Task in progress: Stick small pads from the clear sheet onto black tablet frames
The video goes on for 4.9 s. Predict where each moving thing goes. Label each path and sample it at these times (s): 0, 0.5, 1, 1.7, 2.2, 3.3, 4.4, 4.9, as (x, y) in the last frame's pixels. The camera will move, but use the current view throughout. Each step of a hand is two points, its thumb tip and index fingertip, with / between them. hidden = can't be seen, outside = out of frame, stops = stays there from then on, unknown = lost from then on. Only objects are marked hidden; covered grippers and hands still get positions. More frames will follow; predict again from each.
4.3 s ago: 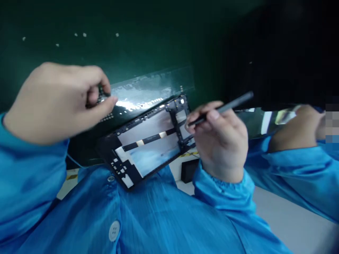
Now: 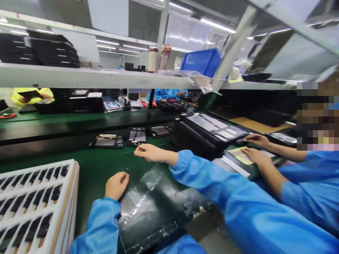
black tweezers: hidden hidden hidden (142, 180) (136, 178) (157, 199) (160, 197) (162, 205)
clear sheet of small pads: (140, 194) (140, 194) (140, 194) (142, 190) (140, 193) (140, 187) (143, 187) (145, 186)
black tablet frame: (108, 141) (101, 141) (121, 167) (164, 222) stops
left hand: (131, 177)/(127, 175) (145, 196)/(141, 187) (135, 183)/(130, 178) (130, 191)/(127, 191) (132, 191)/(125, 191) (133, 185)/(129, 190) (132, 197)/(128, 201) (133, 196)/(127, 200)
right hand: (134, 150)/(137, 153) (104, 139)/(106, 139) unknown

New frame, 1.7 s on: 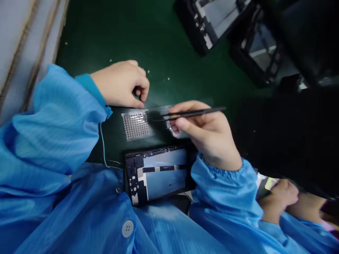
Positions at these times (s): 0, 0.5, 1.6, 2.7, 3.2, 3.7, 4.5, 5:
black tweezers: (191, 113) (172, 96) (183, 158) (191, 160) (183, 169) (172, 100) (232, 150) (175, 97)
clear sheet of small pads: (162, 120) (157, 121) (167, 117) (167, 118) (169, 118) (159, 123) (173, 117) (161, 122)
left hand: (143, 105)/(139, 101) (146, 107)/(136, 99) (162, 105)/(141, 103) (141, 114)/(133, 114) (142, 114)/(131, 110) (144, 115)/(134, 115) (146, 114)/(131, 109) (144, 116)/(136, 116)
right hand: (175, 119)/(168, 115) (153, 109)/(156, 102) (159, 155)/(162, 145) (174, 156)/(178, 149) (163, 163)/(171, 154) (150, 117)/(152, 108) (205, 146)/(209, 142) (155, 113)/(155, 107)

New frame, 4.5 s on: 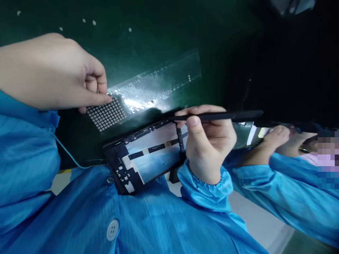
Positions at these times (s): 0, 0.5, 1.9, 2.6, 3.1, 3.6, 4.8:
black tweezers: (217, 116) (129, 61) (161, 72) (134, 62) (212, 124) (189, 98) (222, 167)
clear sheet of small pads: (146, 92) (131, 104) (135, 95) (138, 102) hidden hidden (156, 88)
black tablet frame: (149, 152) (149, 152) (149, 152) (149, 152) (149, 152) (149, 152) (168, 152)
left hand: (111, 97)/(95, 95) (108, 100)/(100, 103) (108, 102)/(96, 96) (105, 97)/(108, 106) unknown
right hand: (186, 119)/(189, 114) (105, 95)/(113, 85) (132, 102)/(130, 98) (117, 96)/(122, 88) (187, 122)/(190, 118) (155, 109)/(159, 101) (204, 161)/(205, 160)

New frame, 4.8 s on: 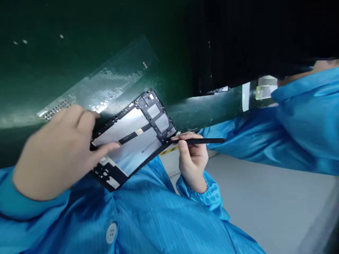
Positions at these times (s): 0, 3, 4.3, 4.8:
clear sheet of small pads: (103, 85) (103, 85) (103, 85) (86, 91)
black tablet frame: (132, 140) outside stops

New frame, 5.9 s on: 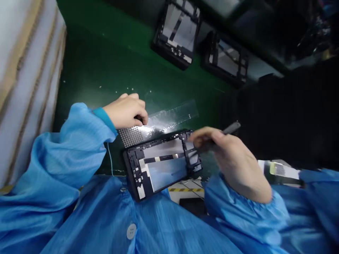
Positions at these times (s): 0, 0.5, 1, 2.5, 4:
black tweezers: (218, 136) (160, 116) (157, 116) (172, 154) (181, 150)
clear sheet of small pads: (158, 122) (145, 128) (144, 131) (152, 124) (156, 125)
left hand: (141, 124)/(142, 123) (142, 128)/(138, 120) (140, 131)/(138, 118) (155, 125)/(141, 118) (156, 129)/(141, 118)
right hand: (208, 128)/(191, 143) (147, 127)/(148, 125) (147, 128)/(147, 124) (156, 154)/(161, 147) (163, 149)/(166, 144)

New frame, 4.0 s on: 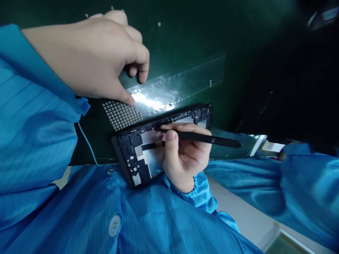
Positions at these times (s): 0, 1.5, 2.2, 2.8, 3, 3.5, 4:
black tweezers: (199, 138) (233, 123) (170, 86) (185, 80) (262, 111) (234, 126) (168, 97)
clear sheet of small pads: (164, 92) (167, 91) (158, 90) (157, 90) (161, 93) (161, 93) (160, 88)
left hand: (163, 101)/(134, 81) (158, 98)/(134, 78) (149, 103)/(132, 80) (128, 98)/(132, 79) (132, 98)/(133, 79) (134, 100)/(131, 73) (127, 101)/(133, 80)
right hand: (167, 133)/(175, 127) (208, 119)/(214, 116) (149, 110)/(146, 103) (160, 107)/(164, 97) (230, 101)/(230, 105) (203, 119)/(210, 113) (143, 115)/(143, 109)

